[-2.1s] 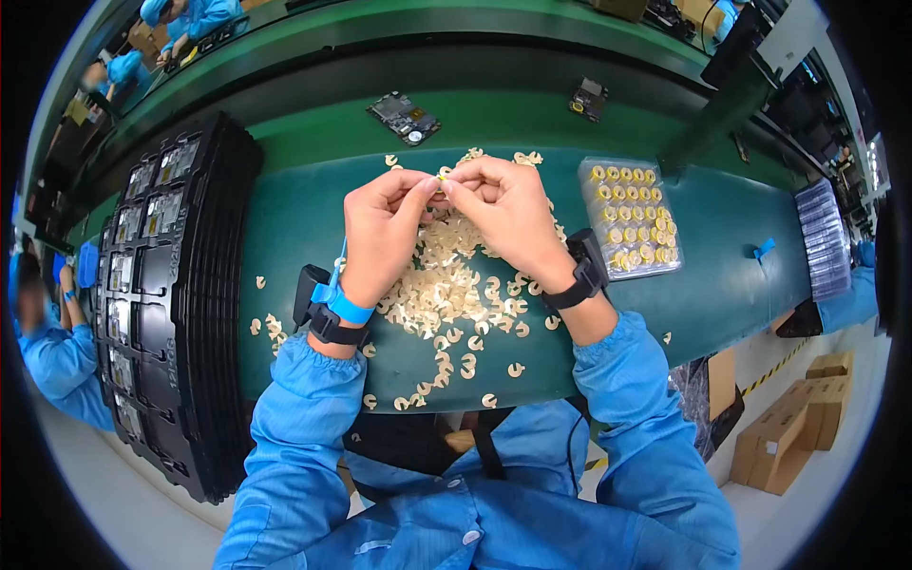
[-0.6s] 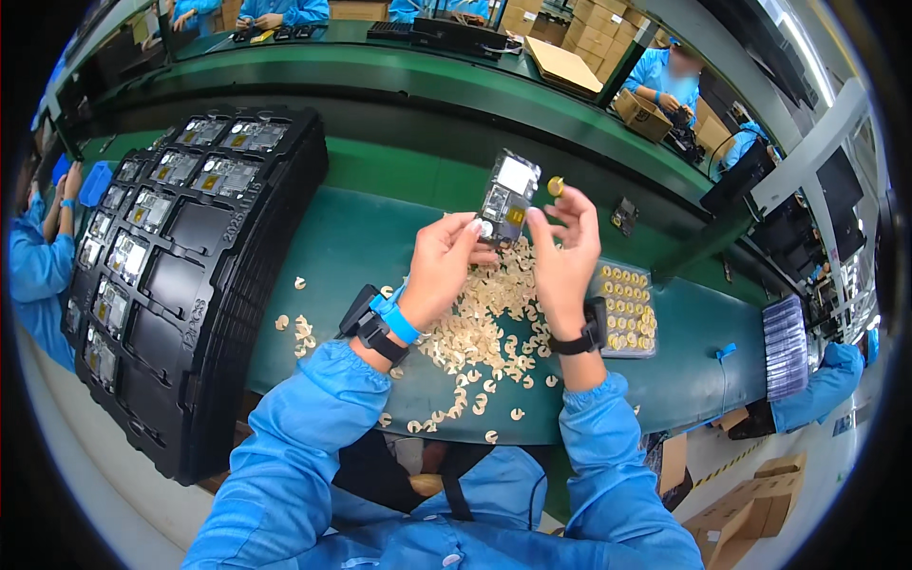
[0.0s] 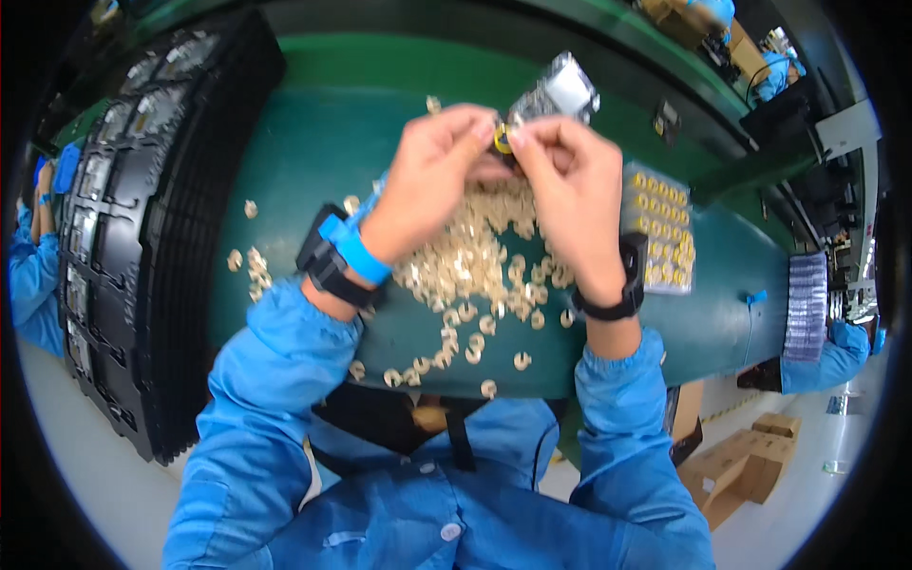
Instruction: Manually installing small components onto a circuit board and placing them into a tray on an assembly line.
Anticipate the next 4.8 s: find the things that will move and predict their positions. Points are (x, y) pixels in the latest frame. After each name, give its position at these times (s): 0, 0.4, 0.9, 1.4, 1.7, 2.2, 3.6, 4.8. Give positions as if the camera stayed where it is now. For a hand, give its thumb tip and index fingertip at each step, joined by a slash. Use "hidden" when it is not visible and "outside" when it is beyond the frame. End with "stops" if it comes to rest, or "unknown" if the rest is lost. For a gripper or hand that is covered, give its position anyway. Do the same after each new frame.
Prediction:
black circuit board: (546, 104) (541, 121) (535, 119) (536, 121) (537, 122) (531, 122) (547, 76) (645, 96)
yellow-rimmed coin cell: (503, 138) (505, 165) (496, 162) (498, 160) (499, 160) (493, 151) (523, 86) (637, 100)
left hand: (486, 123)/(510, 125) (487, 120)/(512, 123) (498, 132)/(513, 116) (498, 130)/(514, 112) (498, 131)/(515, 112) (488, 122)/(508, 106) (457, 134)/(463, 102) (457, 137)/(472, 129)
right hand: (516, 137)/(515, 142) (512, 137)/(516, 144) (512, 137)/(521, 143) (512, 137)/(519, 141) (513, 135)/(519, 140) (511, 137)/(512, 122) (530, 85)/(543, 61) (678, 290)/(680, 275)

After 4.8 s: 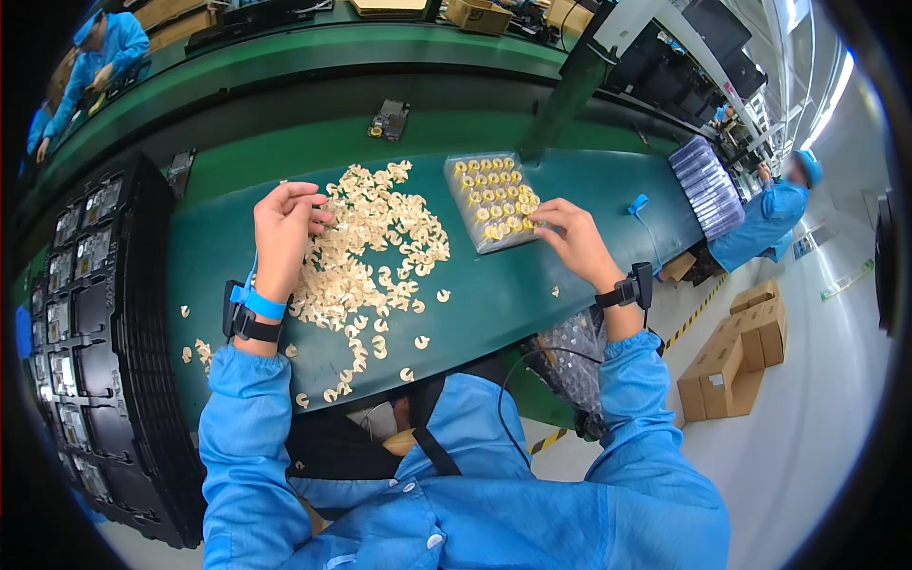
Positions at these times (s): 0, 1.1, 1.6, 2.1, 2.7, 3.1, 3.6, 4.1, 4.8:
black circuit board: (178, 171) (178, 171) (178, 171) (178, 171) (178, 171) (178, 171) (244, 144) (281, 120) (325, 147)
yellow-rimmed coin cell: (529, 221) (327, 190) (331, 195) (301, 179) (332, 185) (332, 187) (333, 164) (354, 124) (376, 127)
left hand: (307, 199)/(317, 189) (319, 192)/(330, 194) (321, 192)/(327, 192) (297, 181)/(307, 178) (325, 194)/(329, 191) (309, 192)/(313, 183) (240, 165)/(216, 171) (271, 144)/(269, 141) (308, 190)/(318, 179)
right hand: (539, 232)/(535, 220) (335, 190)/(330, 193) (337, 201)/(338, 199) (339, 191)/(342, 196) (339, 181)/(335, 188) (338, 188)/(340, 193) (335, 189)/(345, 170) (333, 188)/(362, 134) (367, 153)/(378, 135)

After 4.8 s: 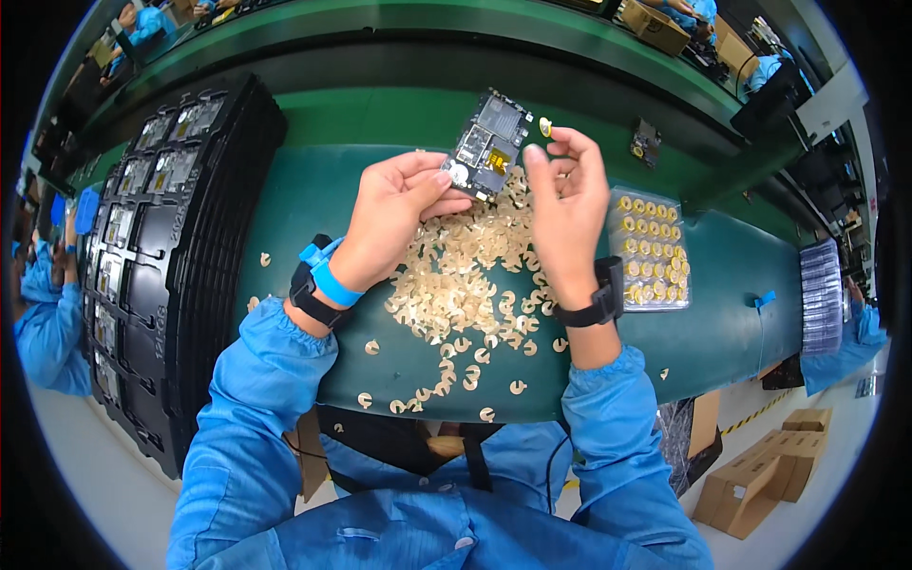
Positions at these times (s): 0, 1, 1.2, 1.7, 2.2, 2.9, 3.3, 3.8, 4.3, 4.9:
black circuit board: (489, 144) (483, 168) (486, 168) (482, 164) (488, 162) (482, 156) (483, 150) (480, 144) (484, 140) (505, 154)
yellow-rimmed coin cell: (546, 127) (464, 183) (464, 184) (463, 180) (465, 178) (454, 172) (453, 167) (454, 169) (455, 167) (491, 180)
left hand: (445, 175)/(460, 164) (450, 179)/(461, 165) (449, 181)/(460, 167) (459, 188)/(465, 168) (456, 183)/(462, 160) (440, 174)/(452, 155) (440, 171)/(451, 151) (445, 174)/(453, 150) (445, 173)/(453, 150) (440, 172)/(430, 139)
right hand: (528, 154)/(544, 136) (472, 185)/(476, 189) (472, 185)/(477, 189) (472, 183)/(480, 189) (475, 182)/(480, 185) (478, 195)/(469, 179) (476, 196)/(469, 176) (477, 193)/(468, 172) (479, 193)/(474, 163) (516, 160)/(527, 127)

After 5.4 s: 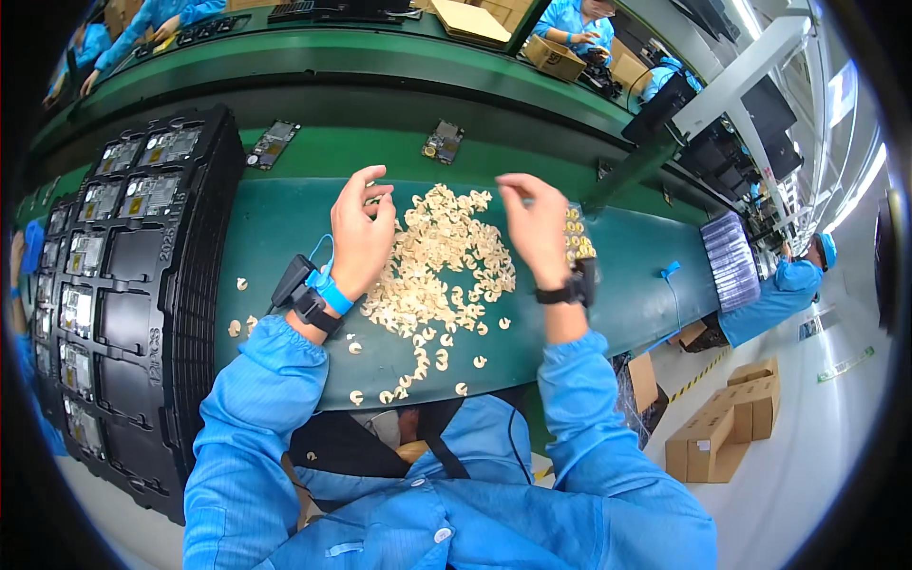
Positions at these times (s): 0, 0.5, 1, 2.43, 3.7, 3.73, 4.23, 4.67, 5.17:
yellow-rimmed coin cell: hidden hidden (585, 251) (408, 196) (403, 190) (405, 192) (416, 200) (413, 201) (419, 162)
left hand: (384, 197)/(382, 169) (381, 199)/(386, 176) (384, 197)/(389, 179) (404, 192)/(411, 199) (397, 192)/(402, 189) (398, 194)/(403, 190) (404, 209)/(407, 203) (403, 206)/(408, 207) (397, 205)/(383, 179)
right hand: (510, 185)/(509, 173) (593, 244)/(594, 229) (592, 257)/(589, 243) (422, 205)/(418, 198) (430, 199)/(430, 211) (429, 198)/(430, 211) (428, 199)/(423, 208) (420, 205)/(422, 197) (420, 169)/(424, 168)

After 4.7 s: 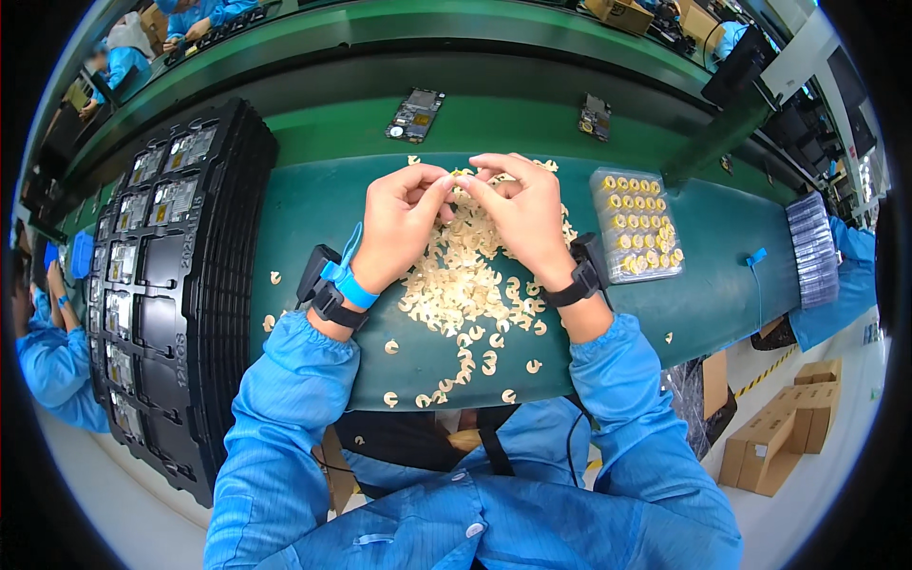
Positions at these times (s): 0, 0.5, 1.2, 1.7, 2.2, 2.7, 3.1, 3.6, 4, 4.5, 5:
black circuit board: (415, 115) (415, 115) (415, 91) (434, 117) (454, 125) (476, 135) (477, 153) (475, 161) (477, 161) stops
yellow-rimmed coin cell: (460, 175) (468, 129) (455, 66) (491, 101) (516, 118) (460, 174) stops
left hand: (449, 183)/(456, 183) (445, 180)/(430, 151) (431, 169)/(415, 150) (443, 167)/(450, 162) (430, 165)/(439, 159) (433, 168)/(446, 155) (440, 171)/(453, 158) stops
right hand: (469, 181)/(472, 170) (470, 136)/(475, 135) (431, 110)/(458, 68) (456, 146)/(493, 107) (506, 138)/(519, 126) (472, 176)/(477, 179) stops

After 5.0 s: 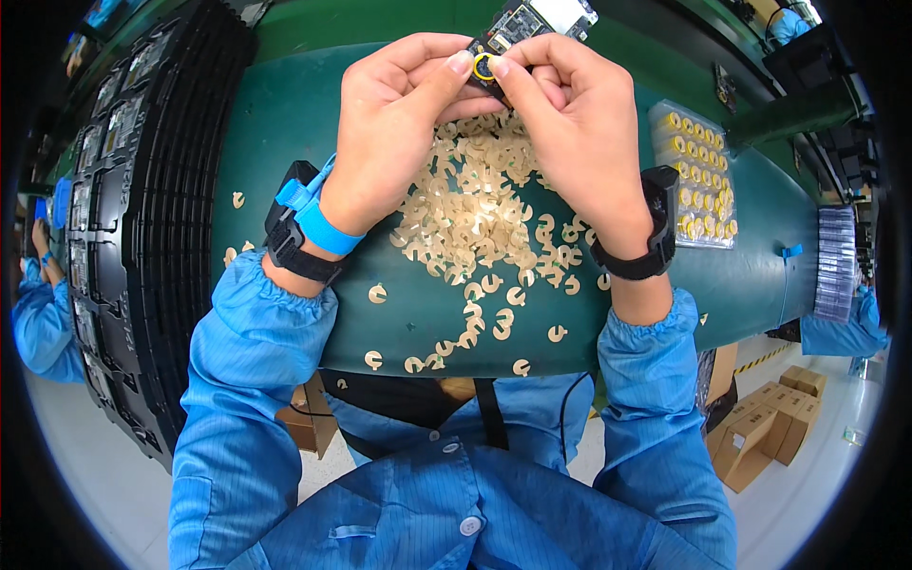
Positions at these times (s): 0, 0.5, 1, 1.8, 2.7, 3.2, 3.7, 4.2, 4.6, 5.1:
black circuit board: (530, 37) (512, 44) (498, 46) (468, 59) (478, 2) outside stops
yellow-rimmed coin cell: (484, 66) (465, 79) (445, 85) (417, 89) (439, 19) outside stops
yellow-rimmed coin cell: hidden hidden hidden hidden hidden hidden hidden (504, 81) (474, 79) (511, 105)
yellow-rimmed coin cell: hidden hidden hidden hidden hidden hidden hidden (512, 56) (591, 69) (705, 165)
left hand: (461, 59)/(482, 49) (469, 63)/(481, 48) (465, 58)/(478, 43) (443, 50)/(454, 32) (429, 56)/(414, 27) (426, 63)/(424, 31) (425, 63)/(432, 38) (488, 76)/(504, 69) (481, 82)/(487, 78) (501, 96)/(510, 96)
right hand: (501, 70)/(511, 78) (497, 75)/(510, 85) (500, 74)/(514, 79) (494, 83)/(490, 63) (492, 21)/outside (708, 144)/(712, 129) (717, 187)/(718, 178) (523, 51)/(520, 53) (601, 71)/(593, 69) (709, 164)/(705, 157)

